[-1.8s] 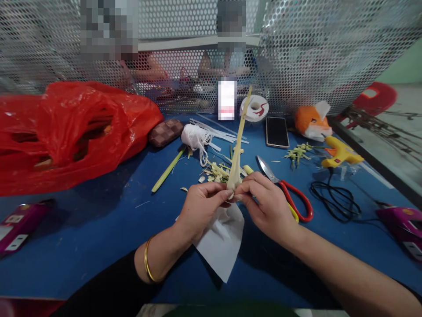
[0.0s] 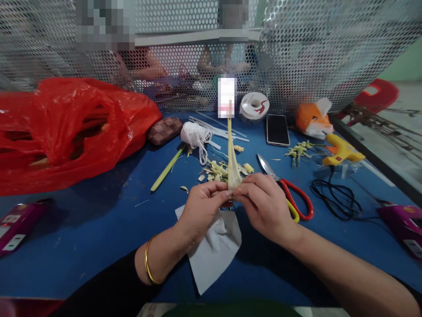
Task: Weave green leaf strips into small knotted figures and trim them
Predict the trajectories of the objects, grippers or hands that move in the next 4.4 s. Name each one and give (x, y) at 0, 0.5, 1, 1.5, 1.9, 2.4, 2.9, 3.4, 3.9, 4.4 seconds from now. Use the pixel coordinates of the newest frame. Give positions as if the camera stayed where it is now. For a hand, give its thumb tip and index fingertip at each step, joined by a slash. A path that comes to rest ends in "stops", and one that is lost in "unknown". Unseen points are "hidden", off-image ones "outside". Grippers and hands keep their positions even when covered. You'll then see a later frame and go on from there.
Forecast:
pale green leaf strip: (233, 164) (235, 163) (234, 159) (239, 151) (236, 158) (237, 154) (224, 163) (227, 168) (232, 161) (242, 162)
left hand: (239, 192)/(237, 192) (244, 196)/(238, 198) (237, 188)/(235, 190) (237, 189)/(237, 187) (243, 198)/(240, 190) (240, 192)/(234, 190) (232, 187)/(229, 188) (236, 190)/(232, 192) (238, 189)/(231, 189) (240, 191)/(234, 190)
right hand: (239, 191)/(235, 197) (241, 190)/(244, 197) (235, 194)/(242, 189) (239, 190)/(243, 193) (239, 189)/(243, 193) (237, 191)/(241, 197) (241, 191)/(234, 193) (240, 190)/(233, 196) (239, 189)/(238, 195) (240, 188)/(242, 192)

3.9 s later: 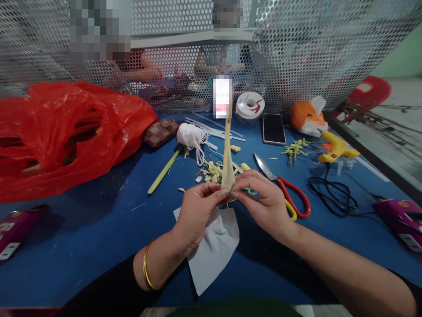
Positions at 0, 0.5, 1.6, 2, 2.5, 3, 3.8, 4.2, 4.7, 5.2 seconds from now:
pale green leaf strip: (228, 162) (237, 162) (226, 167) (230, 164) (230, 165) (220, 167) (228, 166) (231, 166) (226, 170) (226, 171)
right hand: (236, 189)/(234, 195) (236, 189)/(238, 193) (235, 189)/(233, 193) (236, 188)/(237, 193) (239, 189)/(241, 189) (235, 190)/(231, 189) (234, 191)/(232, 195) (236, 188)/(237, 192) (233, 190)/(233, 190) (234, 193)/(231, 196)

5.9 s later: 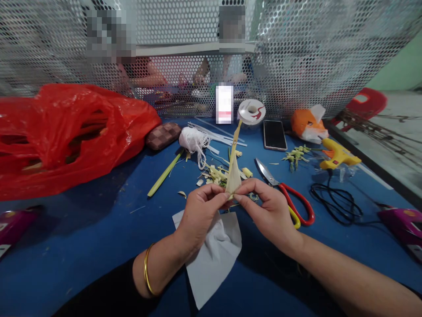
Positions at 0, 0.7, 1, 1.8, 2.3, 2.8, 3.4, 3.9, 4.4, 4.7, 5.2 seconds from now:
pale green leaf strip: (233, 174) (230, 173) (228, 176) (235, 176) (242, 176) (243, 180) (232, 178) (229, 179) stops
right hand: (238, 194)/(238, 197) (237, 194)/(238, 196) (236, 195)/(233, 200) (235, 195)/(240, 198) (238, 193)/(245, 184) (234, 195)/(236, 192) (234, 195)/(238, 187) (235, 195)/(234, 200) (235, 195)/(235, 202) stops

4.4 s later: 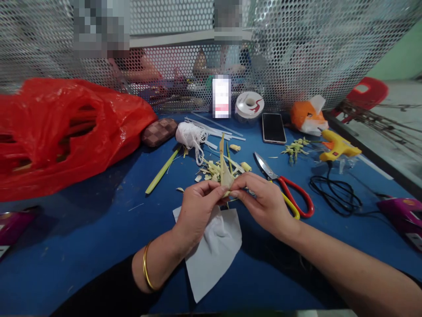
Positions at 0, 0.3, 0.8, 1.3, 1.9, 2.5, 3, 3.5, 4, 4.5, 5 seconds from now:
pale green leaf strip: (226, 175) (227, 174) (226, 175) (226, 176) (227, 174) (227, 173) (227, 172) (226, 174) (226, 174) (229, 175) (236, 175)
right hand: (233, 190)/(233, 197) (234, 189)/(235, 196) (233, 191)/(234, 198) (233, 192)/(233, 198) (232, 192)/(232, 197) (233, 192)/(232, 198) (232, 191)/(232, 196) (233, 191)/(233, 197) (233, 191)/(234, 199) (235, 190)/(235, 196) (235, 188)/(237, 177)

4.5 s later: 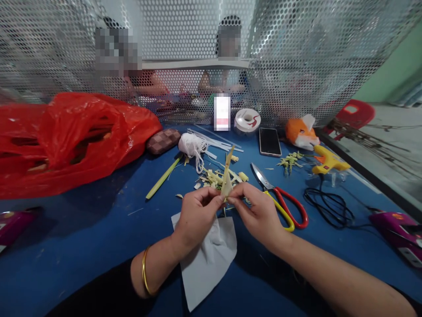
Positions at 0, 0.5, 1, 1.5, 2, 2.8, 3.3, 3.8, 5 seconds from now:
pale green leaf strip: (227, 182) (233, 183) (230, 194) (222, 184) (221, 185) (226, 185) (227, 186) (221, 188) (230, 184)
right hand: (232, 197)/(232, 203) (232, 195)/(234, 185) (229, 197)/(230, 201) (230, 198)/(229, 196) (232, 197)/(228, 203) (231, 196)/(235, 194) (233, 194)/(236, 186) (229, 197)/(232, 193) (234, 194)/(235, 198)

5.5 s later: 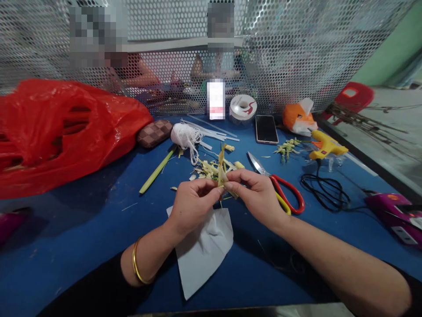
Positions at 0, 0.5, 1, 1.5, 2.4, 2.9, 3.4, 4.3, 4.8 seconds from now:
pale green leaf strip: (222, 174) (227, 175) (228, 176) (224, 176) (226, 185) (219, 181) (216, 170) (223, 178) (214, 187)
red and yellow handled scissors: (276, 183) (276, 183) (276, 183) (276, 183) (276, 183) (265, 187) (291, 193) (259, 221) (267, 211)
left hand: (224, 190)/(226, 193) (223, 186)/(223, 189) (223, 185)/(219, 184) (220, 181)/(220, 186) (223, 184)/(221, 184) (215, 180)/(214, 183) (214, 179)/(212, 181) (220, 185)/(221, 184) (220, 183)/(219, 185)
right hand: (226, 183)/(224, 182) (228, 185)/(229, 191) (223, 185)/(229, 190) (218, 190)/(225, 184) (218, 187)/(223, 187) (278, 195)/(270, 177) (287, 199)/(282, 175) (245, 226)/(242, 196) (255, 211)/(251, 190)

